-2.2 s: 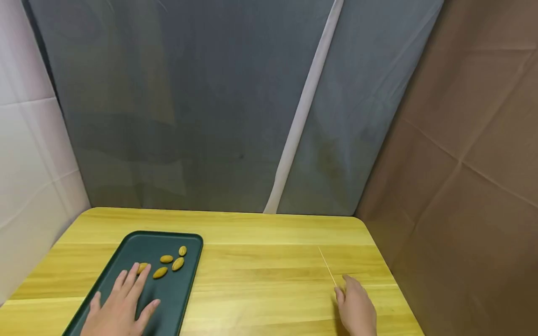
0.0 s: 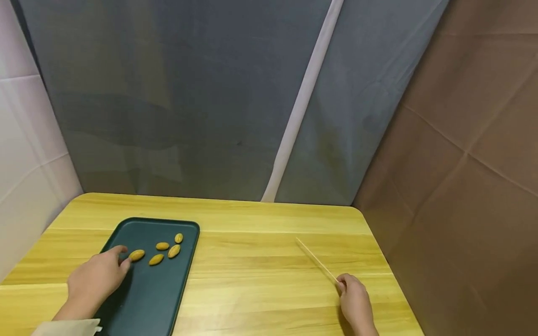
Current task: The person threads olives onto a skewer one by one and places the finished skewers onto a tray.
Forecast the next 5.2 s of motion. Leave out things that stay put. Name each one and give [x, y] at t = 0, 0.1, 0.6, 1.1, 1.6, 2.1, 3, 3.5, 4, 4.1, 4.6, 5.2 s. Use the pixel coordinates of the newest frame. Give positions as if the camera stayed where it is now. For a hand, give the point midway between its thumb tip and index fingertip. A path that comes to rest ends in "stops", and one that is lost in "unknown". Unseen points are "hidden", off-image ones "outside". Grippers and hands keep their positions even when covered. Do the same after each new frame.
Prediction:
thin wooden skewer: [320, 264] [320, 264] [318, 264] [315, 264] [312, 265] [310, 265] [307, 265] [305, 264] stops
yellow-green olive: [136, 255] [136, 255] [138, 255] [137, 255] [136, 256] [137, 254] [151, 255] [160, 254] [165, 259] [165, 259] [162, 259] [158, 263]
left hand: [120, 256] [122, 255] [131, 253] [129, 255] [127, 257] [128, 255] [142, 256] [152, 256] [158, 259] [159, 259] [159, 256] [155, 267]

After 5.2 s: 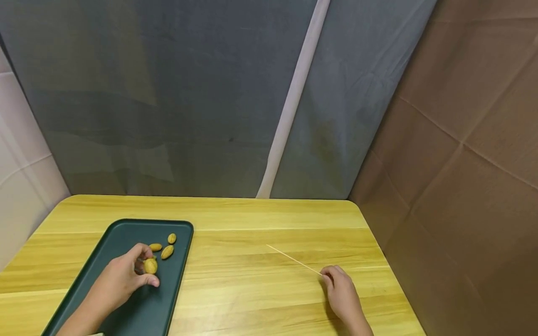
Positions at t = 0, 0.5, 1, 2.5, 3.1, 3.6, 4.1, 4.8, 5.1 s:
thin wooden skewer: [298, 261] [297, 263] [293, 263] [285, 267] [283, 267] [279, 268] [273, 270] [260, 272] [256, 272]
yellow-green olive: [150, 266] [149, 265] [152, 262] [182, 266] [182, 266] [188, 266] [198, 267] [202, 271] [203, 271]
left hand: [148, 269] [150, 269] [155, 264] [177, 265] [179, 266] [184, 265] [193, 267] [198, 271] [199, 272]
right hand: [308, 273] [307, 275] [305, 274] [300, 274] [298, 274] [295, 274] [290, 273] [282, 273] [279, 272]

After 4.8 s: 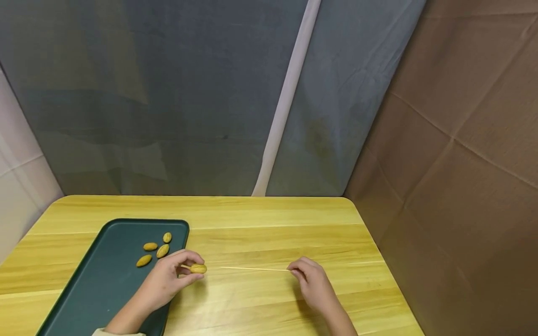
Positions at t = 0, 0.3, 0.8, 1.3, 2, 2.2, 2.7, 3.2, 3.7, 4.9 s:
thin wooden skewer: [256, 269] [252, 269] [249, 271] [249, 271] [249, 272] [248, 272] [246, 273] [246, 275] [245, 278] [241, 276]
yellow-green olive: [198, 269] [199, 269] [201, 271] [203, 271] [204, 271] [205, 271] [203, 273] [206, 277] stops
left hand: [194, 269] [195, 270] [196, 271] [198, 271] [199, 271] [200, 271] [198, 273] stops
right hand: [278, 270] [275, 269] [272, 271] [271, 271] [271, 272] [271, 272] [267, 272] [267, 275] [266, 277] [262, 278]

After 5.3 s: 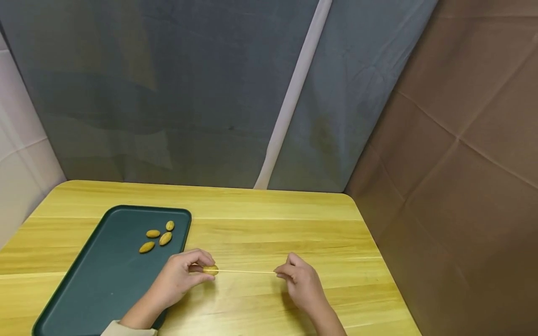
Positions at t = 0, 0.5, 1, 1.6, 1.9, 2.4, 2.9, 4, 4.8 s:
thin wooden skewer: [243, 272] [240, 273] [239, 271] [238, 273] [237, 275] [234, 276] [233, 278] [228, 279] [223, 284]
yellow-green olive: [211, 270] [211, 272] [210, 272] [211, 272] [210, 274] [209, 276] [212, 279] [215, 281] [215, 285]
left hand: [204, 272] [203, 276] [203, 276] [204, 276] [204, 277] [203, 279] [205, 281] [208, 284] [207, 288]
right hand: [265, 273] [261, 273] [261, 270] [260, 273] [259, 275] [256, 276] [254, 278] [250, 279] [244, 284]

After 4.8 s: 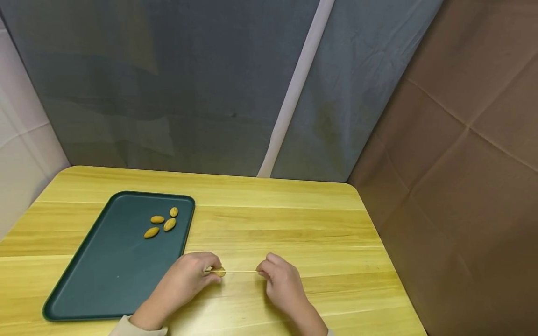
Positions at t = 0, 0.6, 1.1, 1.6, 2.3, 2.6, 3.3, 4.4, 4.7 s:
thin wooden skewer: [227, 271] [225, 271] [224, 271] [225, 271] [225, 272] [226, 272] [227, 273] [241, 264] [242, 263]
yellow-green olive: [219, 272] [222, 272] [225, 272] [228, 272] [231, 273] [232, 273] [235, 275] [251, 268] [253, 267]
left hand: [211, 275] [215, 274] [218, 275] [221, 275] [223, 276] [225, 277] [227, 278] [144, 217] [143, 217]
right hand: [247, 271] [247, 271] [246, 271] [247, 271] [246, 273] [247, 272] [244, 272] [259, 268] [261, 267]

